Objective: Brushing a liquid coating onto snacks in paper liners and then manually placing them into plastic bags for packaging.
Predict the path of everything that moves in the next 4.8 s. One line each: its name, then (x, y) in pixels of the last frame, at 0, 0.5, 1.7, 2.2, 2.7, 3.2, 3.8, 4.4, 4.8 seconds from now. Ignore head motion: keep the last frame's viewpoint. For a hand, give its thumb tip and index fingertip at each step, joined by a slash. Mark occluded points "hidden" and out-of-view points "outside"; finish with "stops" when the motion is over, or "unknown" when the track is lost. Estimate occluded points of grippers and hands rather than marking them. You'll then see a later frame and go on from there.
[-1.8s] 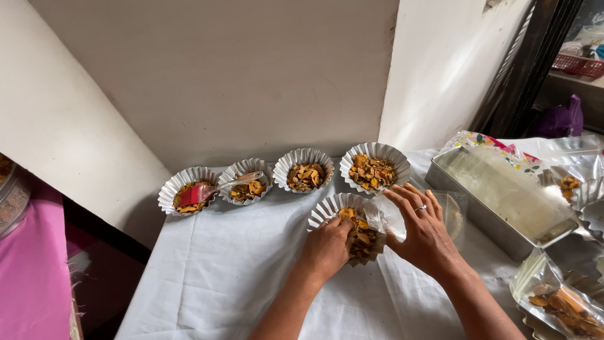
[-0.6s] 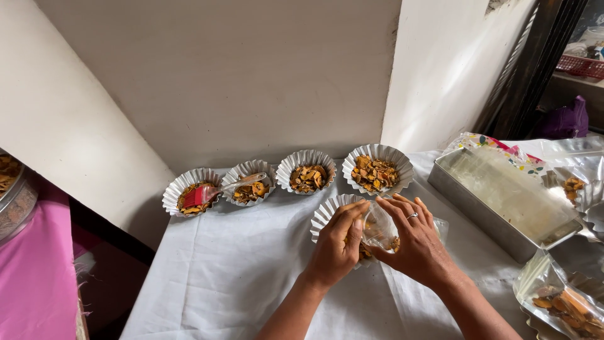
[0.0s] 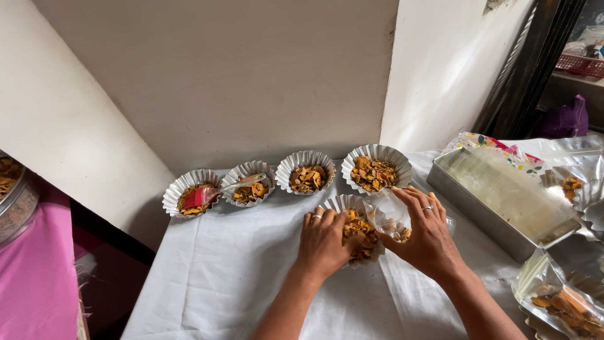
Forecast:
clear plastic zip bag: (400, 217) (402, 219) (398, 226) (398, 226) (396, 226) (390, 232) (399, 220) (400, 219) (387, 231)
bunch of orange-brown snack chips: (359, 232) (358, 230) (352, 232) (353, 231) (346, 230) (345, 227) (353, 233) (351, 233) (347, 228)
left hand: (363, 237)/(347, 213) (359, 246)/(352, 234) (356, 238)/(333, 225) (349, 242)/(338, 243) (350, 214)/(349, 211) (362, 220)/(358, 222) (346, 241)/(330, 228) (350, 229)/(330, 232) (341, 207)/(331, 217)
right hand: (380, 236)/(394, 191) (386, 238)/(393, 192) (379, 247)/(383, 197) (378, 248)/(382, 198) (375, 249)/(380, 201) (369, 253)/(374, 205) (383, 241)/(394, 189) (381, 242)/(389, 194) (364, 252)/(376, 202)

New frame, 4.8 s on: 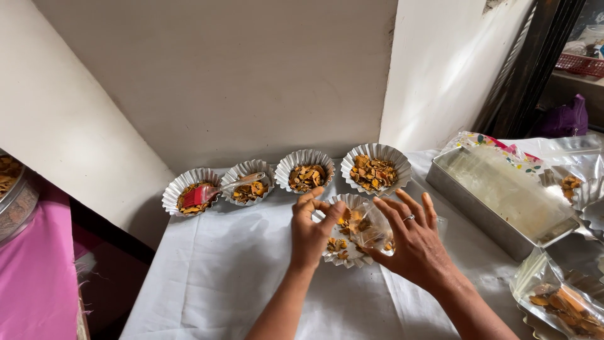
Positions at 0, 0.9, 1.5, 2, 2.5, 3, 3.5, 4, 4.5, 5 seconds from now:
clear plastic zip bag: (387, 229) (389, 221) (394, 220) (385, 225) (383, 221) (403, 201) (403, 202) (408, 203) (398, 216) (390, 223)
bunch of orange-brown snack chips: (347, 227) (365, 227) (349, 219) (353, 214) (363, 218) (357, 231) (360, 225) (362, 230) (346, 203) (353, 208)
left hand: (341, 205)/(331, 216) (368, 240)/(360, 222) (343, 198)/(339, 190) (366, 211)/(360, 191) (355, 211)/(360, 191) (342, 199)/(346, 192) (364, 229)/(351, 211) (354, 234)/(350, 229) (347, 208)/(347, 205) (355, 206)/(351, 197)
right hand: (363, 250)/(376, 201) (374, 240)/(389, 191) (382, 240)/(388, 190) (366, 242)/(380, 196) (366, 239)/(381, 194) (378, 228)/(431, 173) (379, 227)/(426, 170) (391, 230)/(430, 169) (382, 239)/(399, 181) (369, 244)/(389, 188)

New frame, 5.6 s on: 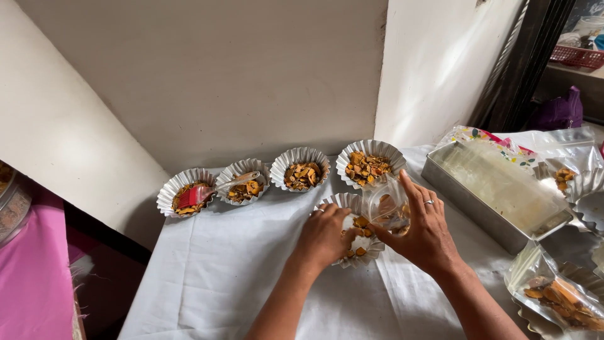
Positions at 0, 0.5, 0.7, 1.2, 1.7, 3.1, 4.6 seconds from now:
clear plastic zip bag: (388, 205) (390, 206) (390, 206) (388, 208) (383, 217) (390, 205) (386, 212)
bunch of orange-brown snack chips: (360, 231) (362, 237) (361, 239) (352, 237) (348, 204) (391, 208) (384, 216)
left hand: (356, 229)/(351, 213) (359, 237)/(356, 229) (359, 237)/(353, 235) (342, 231)/(346, 224) (340, 201)/(336, 185) (357, 253)/(344, 232) (342, 208)/(343, 199)
right hand: (376, 231)/(404, 173) (377, 231)/(404, 172) (378, 231)/(404, 172) (377, 232)/(401, 174) (364, 240)/(384, 182) (374, 229)/(404, 172) (374, 239)/(385, 179)

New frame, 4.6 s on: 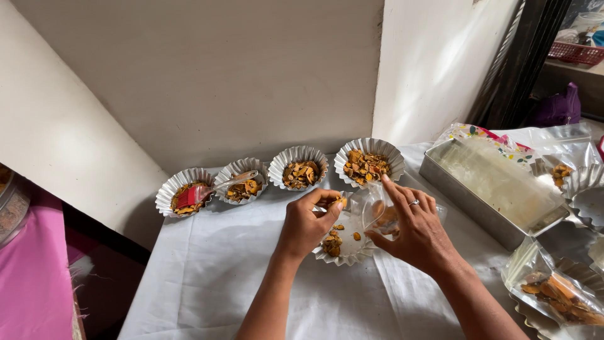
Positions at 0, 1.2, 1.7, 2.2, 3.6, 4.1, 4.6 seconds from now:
clear plastic zip bag: (385, 210) (373, 196) (359, 183) (358, 184) (402, 199) (407, 190) (400, 193)
bunch of orange-brown snack chips: (383, 213) (371, 200) (359, 188) (358, 190) (402, 200) (411, 203) (408, 201)
left hand: (341, 206)/(342, 197) (350, 201)/(354, 202) (330, 190)/(336, 184) (327, 189)/(335, 183) (349, 213)/(346, 173) (328, 230)/(336, 218) (334, 247)/(336, 238)
right hand: (373, 237)/(384, 177) (380, 215)/(411, 163) (406, 189)/(404, 181) (402, 190)/(401, 194) (379, 218)/(422, 176) (388, 206)/(427, 167) (389, 216)/(414, 169)

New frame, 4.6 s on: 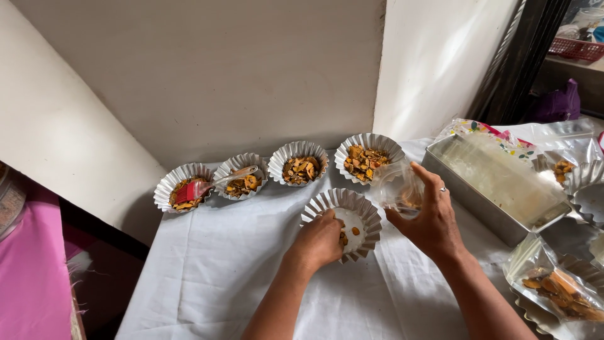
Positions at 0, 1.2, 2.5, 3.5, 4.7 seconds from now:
clear plastic zip bag: (401, 189) (381, 213) (388, 199) (382, 209) (383, 206)
bunch of orange-brown snack chips: (409, 197) (389, 217) (397, 208) (390, 214) (391, 212)
left hand: (334, 243)/(336, 234) (352, 203)/(350, 188) (333, 247)/(335, 244) (351, 201)/(350, 197) (337, 242)/(336, 235)
right hand: (389, 212)/(415, 165) (368, 235)/(377, 181) (378, 222)/(399, 169) (367, 235)/(380, 183) (371, 230)/(388, 176)

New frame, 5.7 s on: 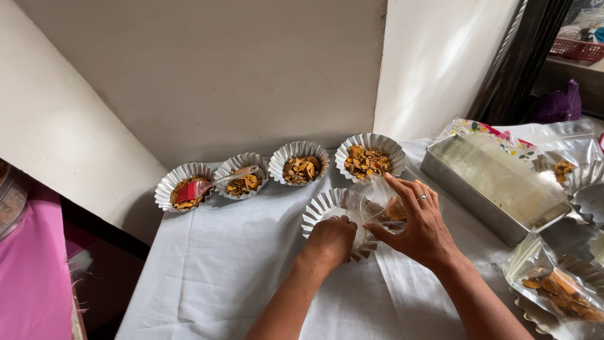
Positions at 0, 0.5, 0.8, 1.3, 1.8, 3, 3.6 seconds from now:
clear plastic zip bag: (379, 204) (380, 204) (383, 207) (379, 203) (379, 204) (380, 207) (379, 217)
bunch of orange-brown snack chips: (390, 210) (390, 209) (391, 212) (389, 209) (390, 209) (389, 212) (384, 231)
left hand: (344, 243)/(346, 239) (340, 226)/(337, 227) (343, 195)/(345, 193) (352, 232)/(340, 228) (347, 236)/(342, 230) (358, 207)/(355, 199) (364, 216)/(349, 182)
right hand: (371, 229)/(387, 175) (371, 229)/(386, 175) (368, 231)/(383, 178) (372, 227)/(387, 175) (371, 227)/(388, 175) (365, 230)/(381, 178) (396, 197)/(385, 207)

